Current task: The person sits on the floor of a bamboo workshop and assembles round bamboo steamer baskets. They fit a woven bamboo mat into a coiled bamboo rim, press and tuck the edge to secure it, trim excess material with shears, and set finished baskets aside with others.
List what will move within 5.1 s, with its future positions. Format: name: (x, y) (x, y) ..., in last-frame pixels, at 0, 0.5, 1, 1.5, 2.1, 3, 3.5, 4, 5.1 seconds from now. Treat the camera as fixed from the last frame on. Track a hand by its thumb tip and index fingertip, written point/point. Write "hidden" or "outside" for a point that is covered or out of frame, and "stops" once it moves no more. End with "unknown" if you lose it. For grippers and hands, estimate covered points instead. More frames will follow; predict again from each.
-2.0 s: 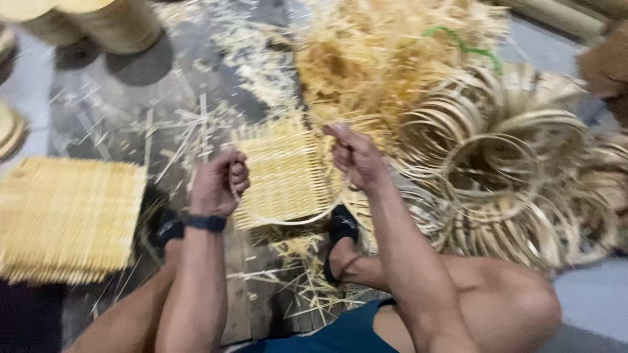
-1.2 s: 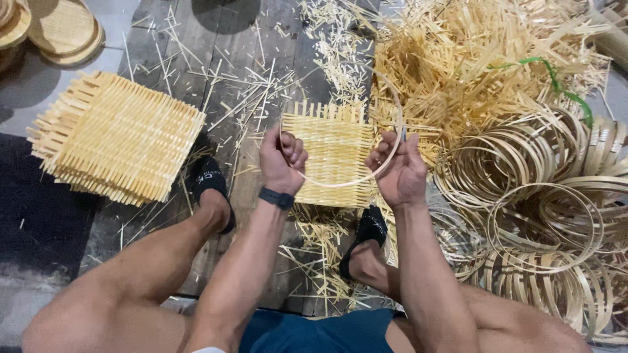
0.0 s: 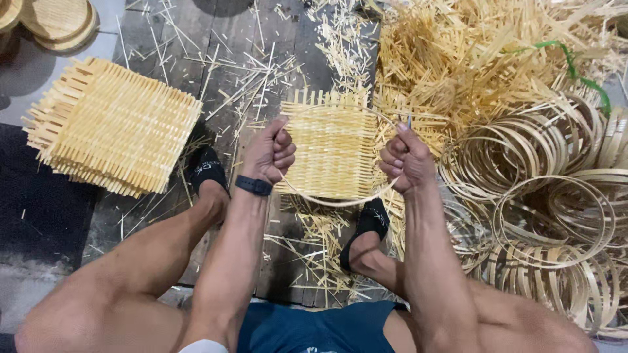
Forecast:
bamboo rim hoop: (339, 155) (343, 157) (338, 129) (329, 130) (329, 135) (331, 136) (334, 130) (335, 133) (342, 127)
woven bamboo mat: (329, 148) (329, 148) (329, 148) (329, 148) (329, 148) (329, 148) (329, 148) (329, 148) (346, 143)
left hand: (284, 117)/(276, 138) (291, 118)/(285, 140) (276, 122)/(282, 143) (277, 117)/(280, 118) (293, 130)/(288, 125) (296, 131)/(290, 128) (301, 125)/(293, 122) (299, 131)/(292, 129) (337, 87)/(337, 86)
right hand: (403, 122)/(404, 148) (402, 120)/(396, 143) (397, 127)/(389, 144) (378, 129)/(381, 125) (367, 133)/(371, 130) (368, 133)/(372, 134) (368, 122)/(372, 123) (370, 125)/(373, 125) (322, 145)/(324, 124)

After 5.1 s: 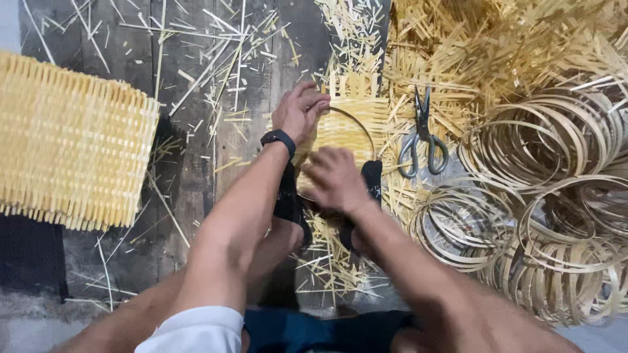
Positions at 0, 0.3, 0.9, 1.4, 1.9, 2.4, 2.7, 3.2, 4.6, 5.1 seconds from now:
bamboo rim hoop: (332, 155) (333, 144) (334, 147) (337, 151) (336, 152) (334, 153) (330, 154) (339, 151) (338, 139) (335, 152)
woven bamboo mat: (339, 142) (331, 155) (328, 153) (324, 156) (324, 164) (321, 161) (316, 160) (324, 158) (332, 153) (334, 141)
left hand: (324, 103)/(325, 99) (331, 92)/(326, 95) (340, 87)/(329, 102) (342, 95)/(341, 93) (355, 95)/(339, 105) (352, 95)/(336, 107) (353, 96)/(334, 107) (299, 75)/(295, 66) (287, 117)/(287, 129) (337, 130)/(316, 97)
right hand: (307, 185)/(309, 159) (340, 99)/(337, 93) (357, 102)/(360, 116) (357, 117)/(369, 114) (360, 102)/(360, 120) (362, 107)/(364, 119) (365, 106)/(359, 125) (320, 88)/(318, 88) (286, 107)/(303, 111) (479, 165)/(488, 155)

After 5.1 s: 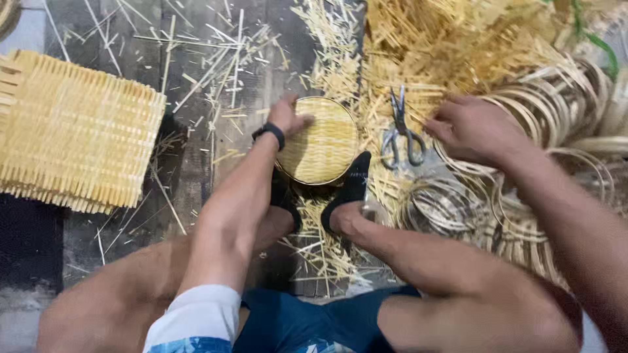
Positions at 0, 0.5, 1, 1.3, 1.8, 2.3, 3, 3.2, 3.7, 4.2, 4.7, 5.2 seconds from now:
bamboo rim hoop: (316, 140) (332, 139) (319, 130) (328, 135) (324, 136) (329, 135) (327, 139) (331, 137) (335, 138) stops
woven bamboo mat: (318, 141) (332, 139) (319, 130) (328, 135) (324, 136) (329, 135) (327, 139) (331, 137) (335, 138) stops
round wooden mold with handle: hidden (333, 134) (322, 128) (332, 131) (329, 134) (332, 132) (331, 138) (334, 135) (339, 139) stops
metal shears: (400, 129) (408, 126) (403, 136) (415, 136) (380, 147) (380, 139) (364, 131) (370, 131) (364, 126) (367, 133) (371, 133) (364, 132)
left hand: (316, 119)/(297, 93) (309, 166)/(325, 147) (332, 136)/(316, 101) (335, 145)/(342, 112) (332, 150)/(341, 116) (350, 151)/(341, 117) (336, 165)/(348, 129) (352, 149)/(329, 110) (355, 156)/(343, 112) (333, 176)/(349, 133) (354, 155)/(339, 118) (345, 166)/(349, 127)
right hand: (430, 128)/(440, 124) (403, 147)/(416, 136) (394, 145)/(399, 149) (407, 141)/(403, 156) (371, 150)/(380, 167) (385, 147)/(398, 143) (383, 136)/(392, 130) (384, 139)/(396, 129) (385, 136)/(398, 126) (387, 135)/(393, 131) (385, 141)/(392, 133) (390, 141)/(396, 133)

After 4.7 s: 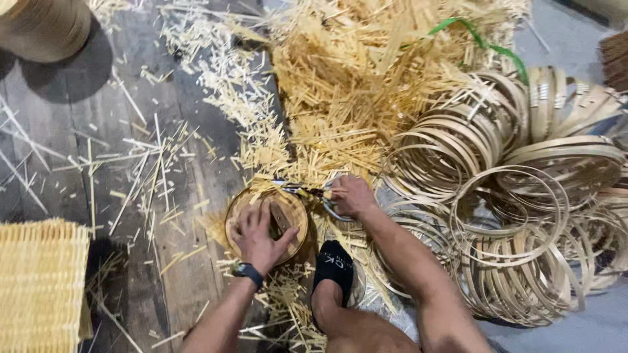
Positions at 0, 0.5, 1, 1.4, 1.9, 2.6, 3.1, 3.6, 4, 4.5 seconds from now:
bamboo rim hoop: (267, 227) (271, 223) (264, 222) (265, 219) (267, 222) (268, 221) (266, 221) (282, 237) (279, 242) (272, 233)
woven bamboo mat: (267, 227) (271, 223) (264, 222) (265, 219) (267, 222) (268, 221) (266, 221) (282, 237) (279, 242) hidden
round wooden mold with handle: (272, 223) (275, 221) (265, 219) (270, 216) (270, 221) (272, 219) (268, 221) (282, 238) (279, 243) (277, 250)
metal shears: (316, 193) (309, 194) (308, 191) (306, 188) (317, 190) (306, 186) (346, 165) (351, 176) stops
left hand: (294, 232)/(268, 199) (290, 244)/(282, 203) (278, 250)/(288, 208) (291, 225)/(264, 189) (284, 248)/(283, 202) (274, 230)/(285, 202) (273, 209)/(260, 186) (286, 194)/(279, 191) (272, 198)/(266, 192) (255, 231)/(256, 214)
right hand: (330, 199)/(335, 189) (335, 197)/(339, 187) (330, 201)/(331, 191) (326, 195)/(333, 186) (328, 199)/(333, 181) (322, 189)/(325, 170) (339, 186)/(368, 173) (300, 204)/(307, 206) (300, 213)/(304, 211) (270, 230)/(268, 202)

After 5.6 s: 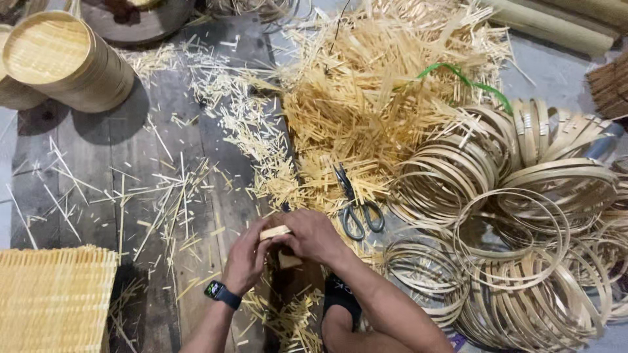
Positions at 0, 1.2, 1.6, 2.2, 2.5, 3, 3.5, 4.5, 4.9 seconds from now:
bamboo rim hoop: (277, 240) (281, 245) (282, 235) (285, 239) (290, 236) (286, 223) (277, 254) (276, 255) (277, 260)
woven bamboo mat: hidden hidden (282, 237) (283, 233) (284, 232) (286, 229) (277, 254) (274, 260) (273, 260)
round wooden mold with handle: (284, 256) (275, 262) (282, 247) (288, 253) (290, 232) hidden hidden (276, 243) (286, 263)
left hand: (266, 240)/(267, 224) (265, 247)/(276, 228) (258, 247)/(259, 227) (270, 239)/(274, 222) (290, 244)/(278, 212) (268, 220)/(263, 208) (271, 237)/(259, 223) (238, 232)/(231, 220) (256, 242)/(252, 235)
right hand: (276, 239)/(275, 219) (275, 241)/(289, 232) (287, 229)/(295, 219) (281, 229)/(286, 216) (290, 262)/(315, 210) (293, 220)/(304, 201) (279, 245)/(292, 227) (290, 262)/(307, 236) (281, 272)/(301, 237)

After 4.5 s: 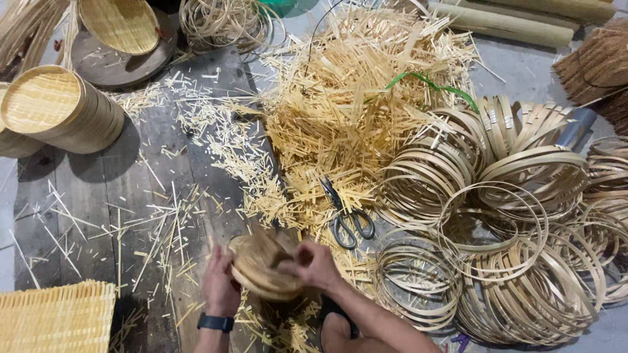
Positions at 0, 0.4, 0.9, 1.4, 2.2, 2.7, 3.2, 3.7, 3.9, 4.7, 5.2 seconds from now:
bamboo rim hoop: (265, 270) (267, 275) (235, 251) (204, 168) (166, 106) stops
woven bamboo mat: (263, 275) (263, 275) (235, 251) (204, 168) (166, 106) stops
round wooden mold with handle: (267, 259) (279, 277) (307, 242) (325, 236) (263, 241) (261, 243) hidden hidden hidden hidden hidden
woven bamboo mat: (53, 322) (53, 322) (53, 322) (53, 322) (53, 322) outside (217, 251) (250, 248) (251, 256) (251, 306) (251, 306)
bamboo rim hoop: (493, 231) (493, 231) (493, 231) (493, 231) (493, 231) (493, 231) (493, 231) (493, 231) (493, 231) (489, 237) outside
left hand: (227, 251)/(221, 240) (245, 259)/(242, 252) (199, 265)/(211, 254) (203, 209)/(210, 207) (109, 311)/(61, 300) (77, 327)/(58, 325) (249, 289)/(254, 278) (224, 262)/(218, 262) (217, 272)/(217, 272) (254, 269)/(251, 249) (250, 315)/(277, 312)
right hand: (279, 275)/(296, 248) (272, 286)/(291, 250) (319, 249)/(317, 228) (337, 243)/(335, 224) (292, 255)/(288, 253) (311, 242)/(307, 244) (307, 232)/(295, 237) (294, 244)/(297, 233) (291, 249)/(299, 237) (423, 248)/(426, 257) (275, 337)/(276, 325)

